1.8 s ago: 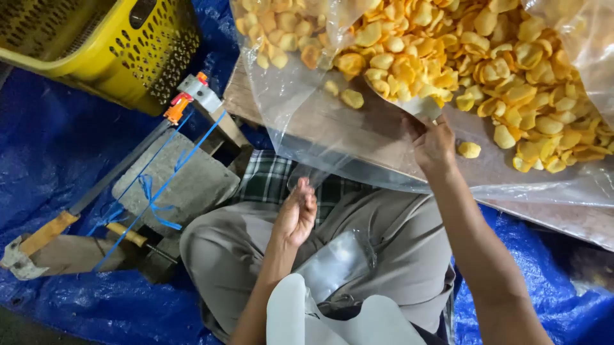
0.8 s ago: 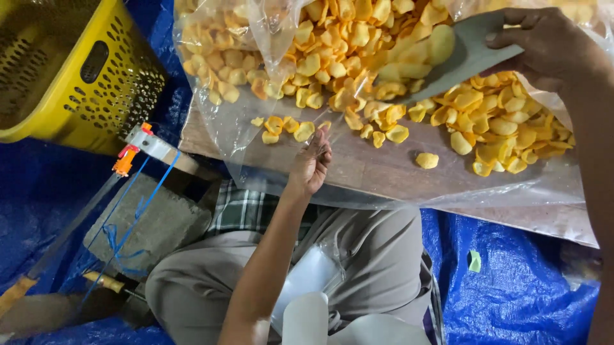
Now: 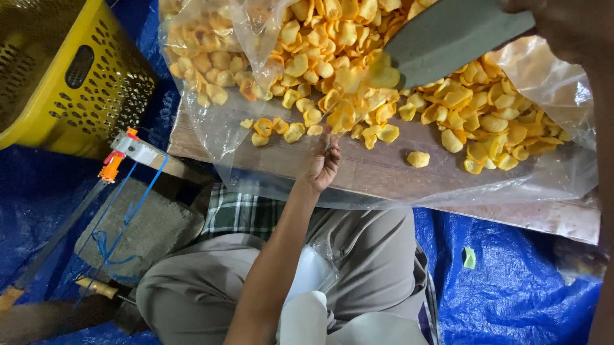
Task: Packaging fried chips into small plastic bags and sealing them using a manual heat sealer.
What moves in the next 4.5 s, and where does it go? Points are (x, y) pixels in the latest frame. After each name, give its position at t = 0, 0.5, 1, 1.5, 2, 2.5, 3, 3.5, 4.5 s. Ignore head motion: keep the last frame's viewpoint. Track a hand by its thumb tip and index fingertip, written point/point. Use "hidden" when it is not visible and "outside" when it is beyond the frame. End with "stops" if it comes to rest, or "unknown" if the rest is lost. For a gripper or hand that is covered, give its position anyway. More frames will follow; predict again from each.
grey scoop with red underside: (453, 40) (439, 61) (461, 110) (428, 176) (391, 122) (473, 75) (457, 67) (450, 63) (411, 102)
small clear plastic bag: (351, 103) (335, 117) (346, 174) (359, 200) (369, 213) (364, 139) (360, 118) (352, 120) (316, 133)
left hand: (325, 136)/(330, 127) (290, 126)/(341, 110) (278, 152)/(322, 167) (371, 227)/(366, 199) (387, 237)/(376, 192) (369, 166)/(358, 127) (360, 140)/(345, 105) (360, 143)/(347, 116) (329, 151)/(311, 132)
right hand: (503, 6)/outside (495, 15)/(490, 4) (505, 56)/(481, 49) (466, 171)/(457, 174) (417, 127)/(420, 121) (529, 67)/(526, 48) (511, 51)/(512, 48) (507, 56)/(509, 48) (448, 106)/(446, 95)

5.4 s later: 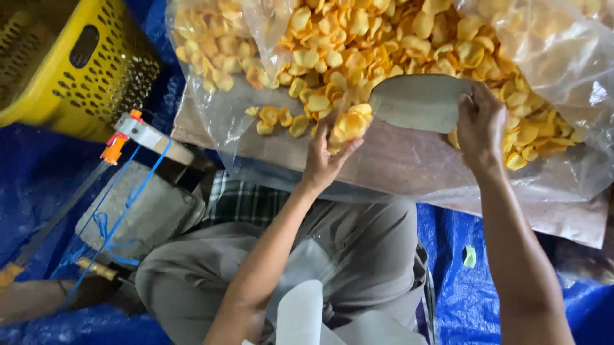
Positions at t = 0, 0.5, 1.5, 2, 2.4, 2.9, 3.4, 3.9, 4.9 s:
grey scoop with red underside: (422, 103) (408, 143) stops
small clear plastic bag: (350, 123) (351, 139) (216, 226) (153, 242) (127, 236) (140, 232) (138, 231) (142, 234) hidden
left hand: (358, 143)/(343, 116) (361, 158)/(341, 110) (174, 193)/(180, 186) (119, 243)/(113, 232) (108, 246)/(104, 247) (100, 239)/(100, 258) (98, 237)/(99, 257) (105, 240)/(106, 259) (335, 269)/(325, 246)
right hand: (462, 101)/(460, 84) (376, 119)/(374, 113) (220, 173)/(225, 180) (165, 216)/(154, 209) (138, 215)/(141, 213) (134, 196)/(142, 197) (134, 192)/(139, 193) (144, 204)/(151, 206) (320, 199)/(314, 196)

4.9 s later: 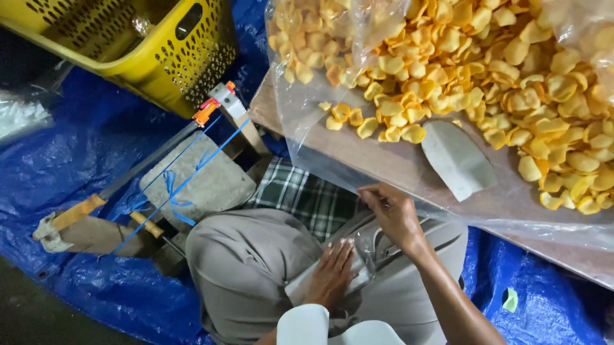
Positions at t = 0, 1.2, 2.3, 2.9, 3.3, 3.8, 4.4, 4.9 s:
grey scoop with red underside: (457, 159) (457, 159) (457, 159) (457, 159) (457, 159) (472, 152) (367, 103) (416, 114)
small clear plastic bag: hidden (381, 255) (389, 243) (388, 233) (390, 235) (352, 193) (326, 182) (318, 175)
left hand: (356, 273)/(351, 248) (383, 252)/(371, 242) (356, 229)/(358, 224) (347, 224)/(349, 222) (355, 231)/(355, 228) (331, 202)/(334, 199) (312, 195)/(320, 195) (303, 191)/(309, 187)
right hand: (366, 197)/(360, 194) (395, 244)/(394, 237) (425, 233)/(426, 233) (425, 243)/(425, 237) (431, 245)/(431, 243) (488, 172)/(514, 161) (391, 103)/(373, 101) (445, 117)/(436, 94)

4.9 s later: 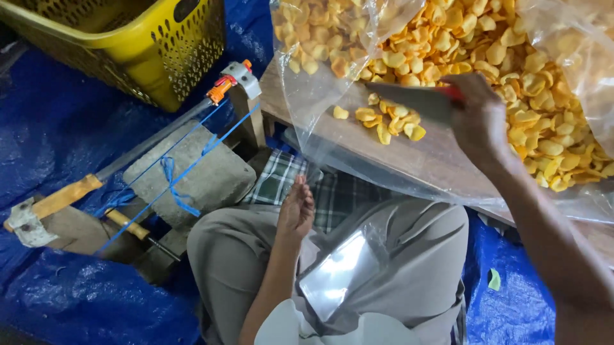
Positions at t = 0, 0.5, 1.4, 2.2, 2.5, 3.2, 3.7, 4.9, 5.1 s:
grey scoop with red underside: (417, 100) (416, 144) (546, 79) hidden hidden (586, 66) (356, 140) (501, 98) (540, 92)
small clear plastic bag: (313, 165) (288, 153) (398, 115) (452, 104) (456, 111) (396, 133) (310, 160) (426, 108) (437, 115)
left hand: (298, 181)/(302, 178) (282, 178)/(287, 175) (374, 129)/(379, 129) (410, 120)/(419, 124) (420, 120)/(438, 121) (362, 164)/(377, 135) (314, 189)/(312, 167) (436, 132)/(427, 99) (440, 136)/(444, 100)
right hand: (449, 100)/(444, 77) (431, 148)/(428, 149) (611, 69)/(586, 62) unknown

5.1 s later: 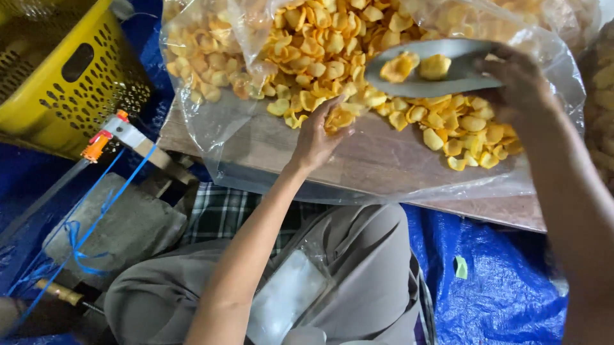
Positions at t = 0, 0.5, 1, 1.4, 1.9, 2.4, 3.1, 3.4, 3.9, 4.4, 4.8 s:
grey scoop with red underside: (434, 68) (427, 51) (408, 81) (415, 170) (398, 126) (420, 95) (405, 72) (404, 114) (391, 139) stops
small clear plastic bag: (343, 113) (352, 114) (345, 122) (340, 131) (319, 126) (333, 123) (342, 114) (311, 124) (242, 176) (232, 206) (235, 209)
left hand: (354, 132)/(344, 98) (359, 134)/(347, 99) (359, 138)/(339, 99) (341, 119)/(344, 105) (316, 112)/(318, 102) (346, 134)/(334, 106) (354, 130)/(332, 101) (318, 134)/(310, 119) (264, 180)/(245, 163) (252, 209)/(235, 194) (254, 211)/(236, 194)
right hand: (479, 63)/(475, 48) (476, 22)/(458, 3) (471, 55)/(446, 35) (461, 166)/(454, 163) (431, 134)/(425, 129) (463, 99)/(462, 85) (463, 59)/(447, 40) (437, 121)/(435, 110) (337, 207)/(329, 202) (298, 193)/(301, 191) (316, 247)/(314, 236)

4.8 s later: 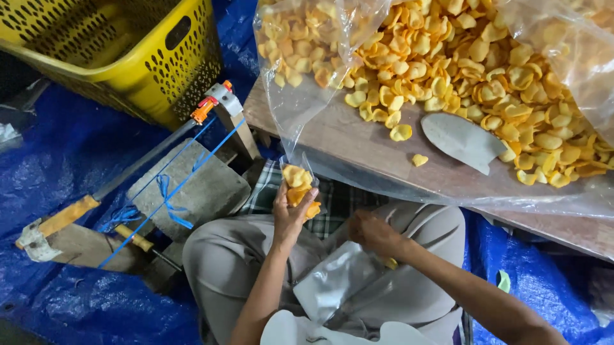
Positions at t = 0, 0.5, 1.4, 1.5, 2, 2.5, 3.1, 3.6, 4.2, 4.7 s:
small clear plastic bag: (299, 187) (302, 196) (298, 224) (299, 225) (309, 220) (334, 218) (333, 215) (284, 220) (220, 221) (172, 199)
single yellow fried chip: (390, 263) (390, 263) (386, 264) (385, 264) (383, 265) (357, 215) hidden hidden hidden hidden
left hand: (320, 191)/(300, 173) (321, 198)/(305, 180) (317, 228)/(298, 207) (318, 230)/(299, 209) (326, 237)/(302, 214) (351, 237)/(330, 207) (352, 239)/(340, 204) (267, 198)/(265, 188) (175, 197)/(174, 194) (147, 201)/(144, 191)
right hand: (358, 239)/(357, 228) (366, 257)/(358, 244) (381, 264)/(377, 260) (382, 264)/(378, 261) (385, 256)/(375, 250) (355, 205)/(351, 190) (356, 188)/(348, 180) (291, 181)/(289, 188) (222, 170)/(222, 168) (193, 175)/(183, 171)

